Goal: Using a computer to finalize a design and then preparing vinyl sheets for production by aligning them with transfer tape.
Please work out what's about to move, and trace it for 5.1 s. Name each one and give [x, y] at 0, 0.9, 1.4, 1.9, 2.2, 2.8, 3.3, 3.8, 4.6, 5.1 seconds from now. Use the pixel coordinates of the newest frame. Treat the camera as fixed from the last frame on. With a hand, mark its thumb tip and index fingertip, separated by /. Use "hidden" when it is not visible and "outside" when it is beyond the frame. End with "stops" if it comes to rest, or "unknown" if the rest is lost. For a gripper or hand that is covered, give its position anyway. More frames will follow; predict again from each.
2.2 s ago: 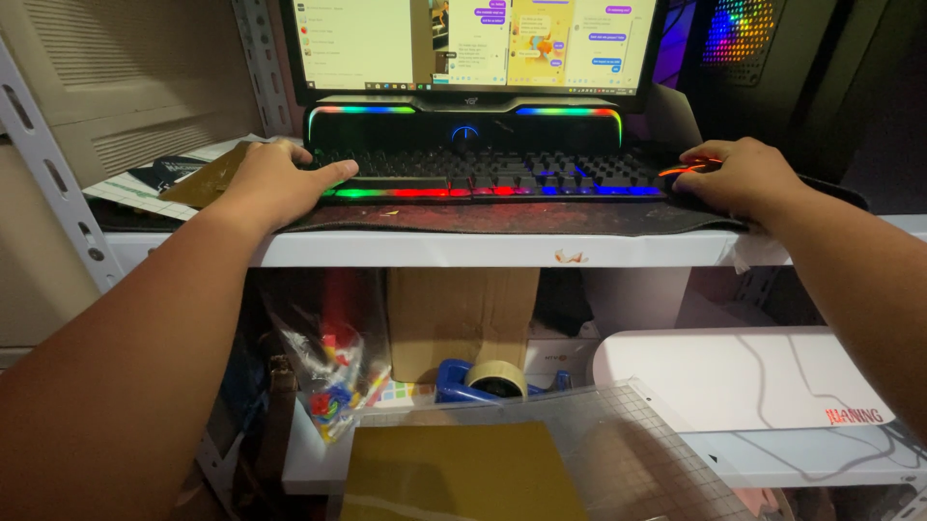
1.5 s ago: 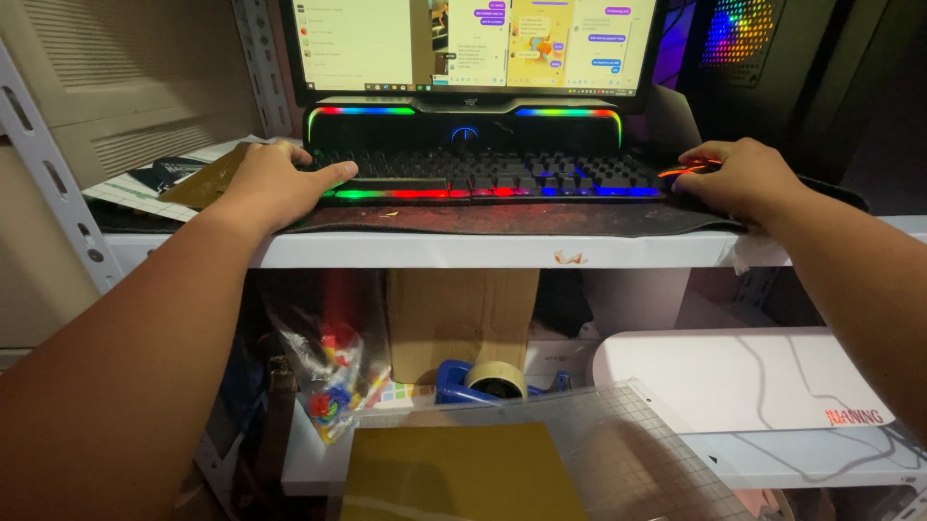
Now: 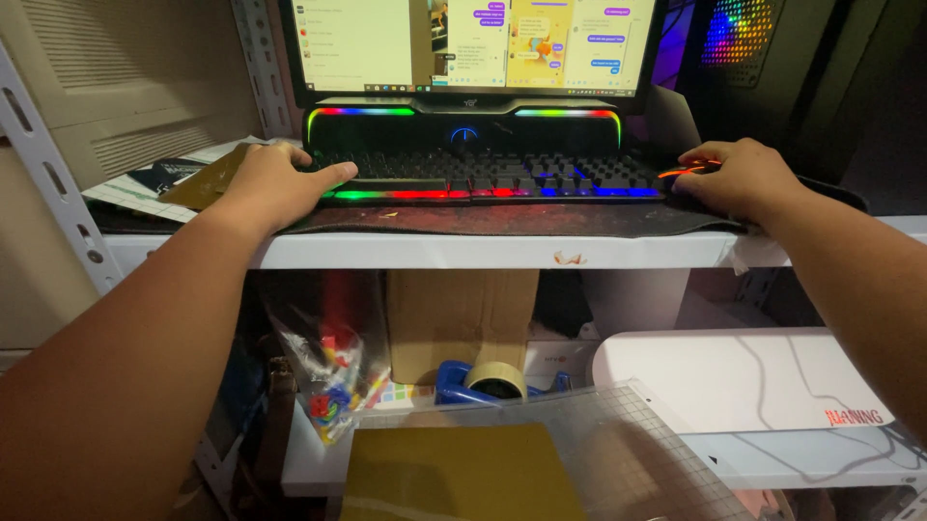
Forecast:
black LED gaming mouse: [691, 177] [690, 176] [690, 176] [691, 176] [691, 176] [719, 185] stops
left hand: [353, 163]/[308, 162] [353, 164]/[308, 163] [353, 164]/[308, 163] [353, 163]/[307, 162] [353, 163]/[307, 162] [352, 164]/[309, 163] [351, 162]/[305, 161] [503, 148]/[492, 126] [761, 233]/[763, 240] [771, 206]/[710, 260]
right hand: [679, 183]/[681, 163] [678, 184]/[680, 163] [678, 183]/[681, 164] [679, 183]/[680, 164] [679, 182]/[681, 163] [692, 168]/[690, 161] [705, 161]/[704, 157] [718, 139]/[734, 143] [745, 133]/[746, 139] [744, 138]/[744, 141]

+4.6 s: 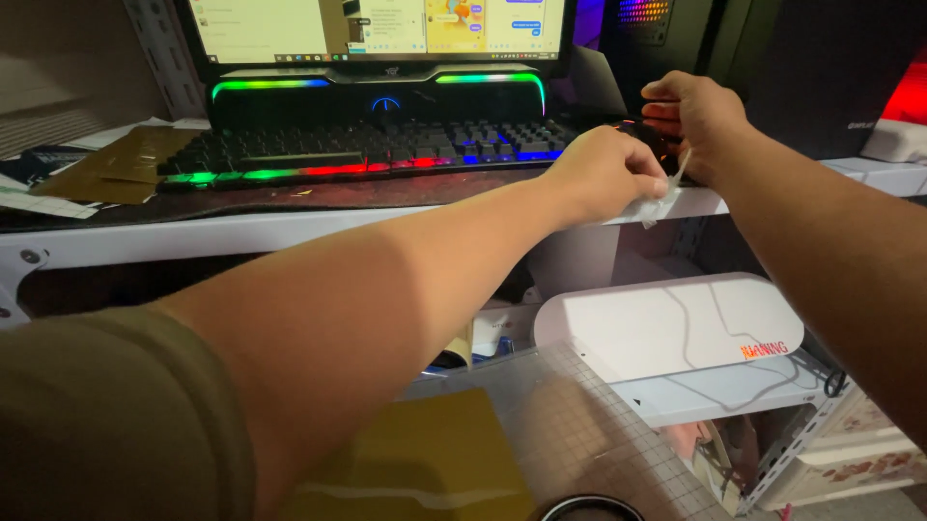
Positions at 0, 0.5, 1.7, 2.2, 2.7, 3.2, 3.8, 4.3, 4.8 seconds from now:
black LED gaming mouse: [642, 137] [642, 137] [642, 137] [642, 137] [642, 137] [642, 137] [642, 137] [616, 140] [617, 138]
crumpled scrap of clear tape: [659, 201] hidden hidden [633, 75] hidden hidden hidden hidden [93, 112]
left hand: [662, 186]/[664, 193] [647, 158]/[602, 215] [655, 216]/[682, 236] [655, 83]/[632, 131] [375, 121]/[391, 152] [113, 115]/[115, 59] [4, 62]/[18, 70] [34, 49]/[83, 93] [83, 136]/[108, 97]
right hand: [649, 91]/[651, 97] [650, 96]/[651, 99] [649, 100]/[659, 102] [648, 102]/[660, 103] [644, 100]/[660, 102] [654, 104]/[659, 102] [617, 127]/[619, 118] [605, 142]/[613, 120] [611, 145]/[612, 120]

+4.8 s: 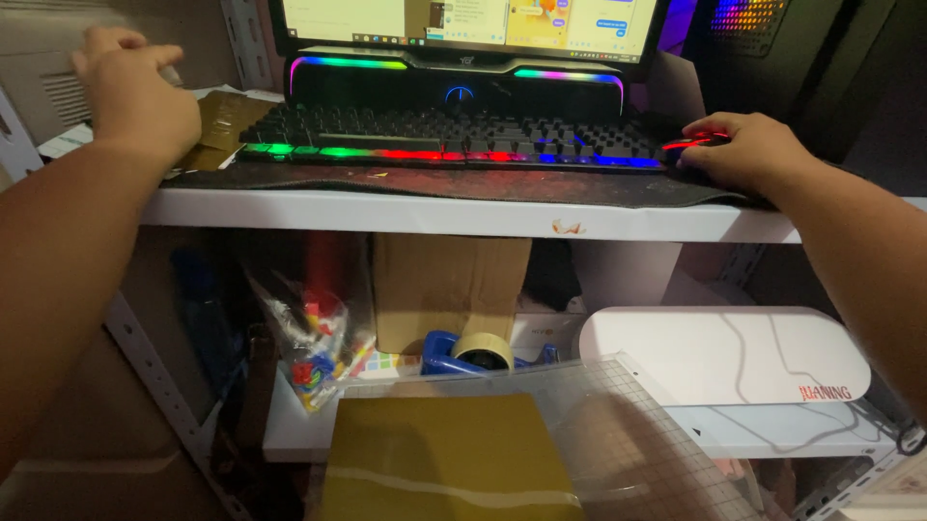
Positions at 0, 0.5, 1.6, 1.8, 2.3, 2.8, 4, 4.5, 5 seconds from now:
black LED gaming mouse: [697, 151] [690, 152] [651, 154] stops
crumpled scrap of clear tape: [171, 75] [215, 120] stops
left hand: [159, 98]/[187, 62] [181, 69]/[210, 63] [360, 124]/[291, 34] [346, 113]/[282, 33] [315, 95]/[291, 48] [316, 105]/[331, 115] [365, 123]/[286, 62] [373, 125]/[331, 99] [375, 131]/[330, 86]
right hand: [683, 158]/[685, 132] [677, 158]/[679, 137] [393, 134]/[444, 120] [376, 142]/[415, 102] [329, 136]/[360, 114] [357, 138]/[387, 120] [400, 150]/[420, 94] [396, 155]/[409, 136] [407, 145]/[440, 120]

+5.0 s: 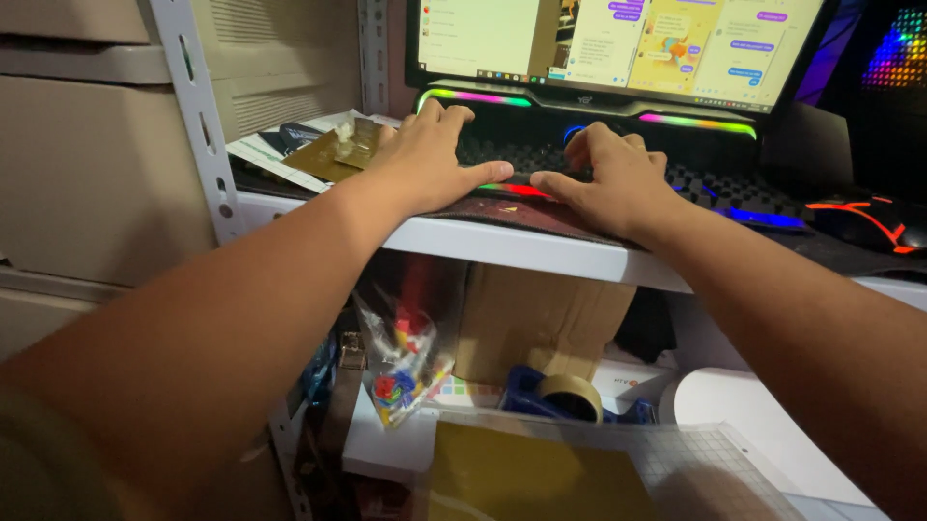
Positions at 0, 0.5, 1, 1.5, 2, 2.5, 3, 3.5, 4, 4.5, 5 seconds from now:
left hand: [513, 165]/[468, 119] [515, 186]/[475, 154] [517, 185]/[484, 154] [514, 187]/[485, 157] [511, 190]/[481, 156] [513, 168]/[463, 127] [504, 158]/[456, 123] [458, 143]/[457, 127] [457, 140]/[460, 133] [468, 148]/[470, 163] [512, 183]/[483, 152]
right hand: [539, 180]/[570, 158] [521, 129]/[507, 128] [548, 153]/[542, 144] [552, 151]/[546, 142] [552, 140]/[580, 136] [573, 136]/[615, 158] [557, 137]/[597, 151] [471, 137]/[501, 131] [532, 161]/[563, 149] [520, 160]/[529, 161] [530, 165]/[534, 165]

